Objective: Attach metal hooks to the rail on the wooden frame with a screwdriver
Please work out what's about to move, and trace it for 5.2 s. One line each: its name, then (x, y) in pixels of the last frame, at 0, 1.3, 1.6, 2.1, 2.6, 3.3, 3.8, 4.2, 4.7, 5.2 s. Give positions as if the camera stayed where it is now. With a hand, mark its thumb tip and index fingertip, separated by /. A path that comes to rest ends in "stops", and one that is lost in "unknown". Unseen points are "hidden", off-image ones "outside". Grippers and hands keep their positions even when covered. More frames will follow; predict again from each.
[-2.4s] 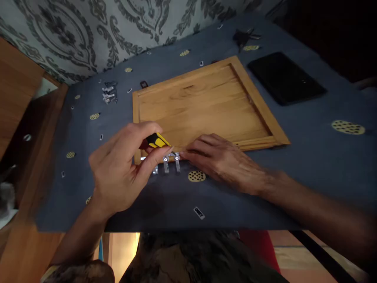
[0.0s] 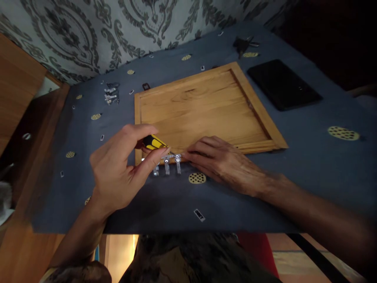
yellow and black screwdriver: (160, 145) (161, 149) (162, 149) (161, 147) (145, 142) (155, 145) (158, 147) (163, 150) (163, 150) (142, 141)
left hand: (163, 144)/(165, 133) (165, 150)/(173, 138) (168, 149)/(168, 140) (170, 149)/(166, 141) (150, 138)/(139, 126) (164, 144)/(159, 135) (170, 150)/(159, 137) (175, 152)/(163, 143) (174, 151)/(166, 146) (147, 137)/(135, 126)

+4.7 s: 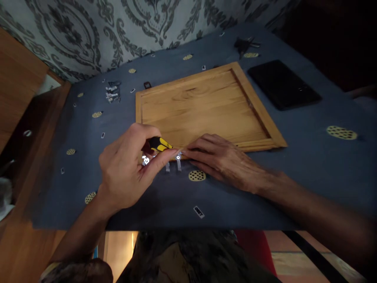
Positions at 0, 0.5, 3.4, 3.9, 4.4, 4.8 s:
yellow and black screwdriver: (165, 145) (144, 135) (162, 120) stops
silver metal hook: hidden hidden (118, 106) (113, 105) (145, 107) (190, 159)
left hand: (175, 147)/(167, 141) (149, 132)/(138, 121) (115, 110)/(112, 106) (111, 106)/(108, 102) (136, 107)/(137, 110) (185, 150)/(185, 153)
right hand: (190, 162)/(183, 158) (190, 161)/(181, 157) (201, 147)/(192, 143) (196, 146)/(188, 144) (201, 145)/(186, 134) (215, 174)/(199, 167)

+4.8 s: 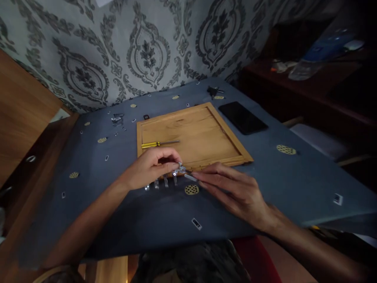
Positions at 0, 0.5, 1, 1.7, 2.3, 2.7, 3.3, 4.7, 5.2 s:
silver metal hook: (184, 173) (192, 182) (185, 175) stops
left hand: (180, 166)/(180, 169) (182, 166)/(186, 165) (187, 192)/(179, 172) (186, 184)/(181, 173) (188, 185)/(181, 173) (188, 184)/(183, 172) (189, 183)/(184, 172) (192, 181)/(185, 170) (191, 181)/(185, 170)
right hand: (203, 183)/(190, 178) (196, 192)/(197, 198) (188, 182)/(188, 188) (189, 179)/(187, 186) (193, 172)/(186, 170) (194, 175)/(185, 173) (195, 173)/(187, 173) (198, 173)/(189, 176) (198, 174)/(188, 177)

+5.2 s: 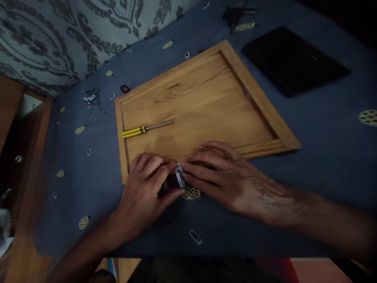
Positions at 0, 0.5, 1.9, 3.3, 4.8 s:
left hand: (186, 186)/(178, 167) (185, 186)/(178, 167) (184, 189)/(176, 167) (172, 193)/(166, 171) (186, 188)/(175, 168)
right hand: (195, 178)/(182, 177) (194, 177)/(182, 178) (191, 178)/(182, 177) (191, 181)/(180, 179) (190, 184)/(182, 178)

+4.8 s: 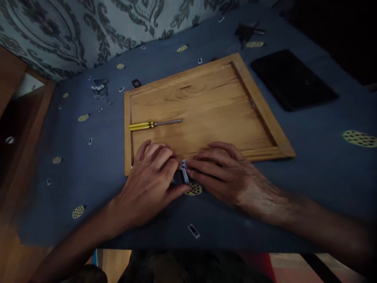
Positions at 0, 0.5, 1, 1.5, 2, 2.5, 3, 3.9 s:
left hand: (190, 183)/(181, 164) (189, 181)/(182, 165) (188, 181)/(183, 164) (189, 181)/(183, 164) (183, 176)/(177, 154) (134, 136)/(136, 139) (140, 129)/(144, 123) (139, 130)/(142, 124)

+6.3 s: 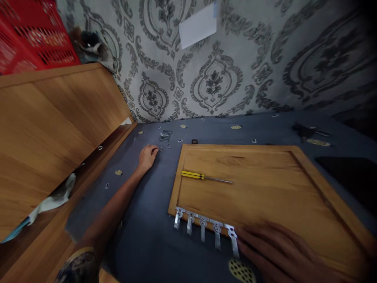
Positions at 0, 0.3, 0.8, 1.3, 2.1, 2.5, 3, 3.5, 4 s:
small metal screw: (159, 149) (159, 150) (160, 150) (165, 149) (233, 228) stops
left hand: (159, 149)/(157, 144) (160, 148)/(158, 146) (158, 151)/(158, 152) (164, 151)/(162, 151) (228, 221)/(225, 225) (228, 222)/(223, 225) (228, 223)/(222, 224) (232, 226)/(223, 224) (232, 225)/(224, 225)

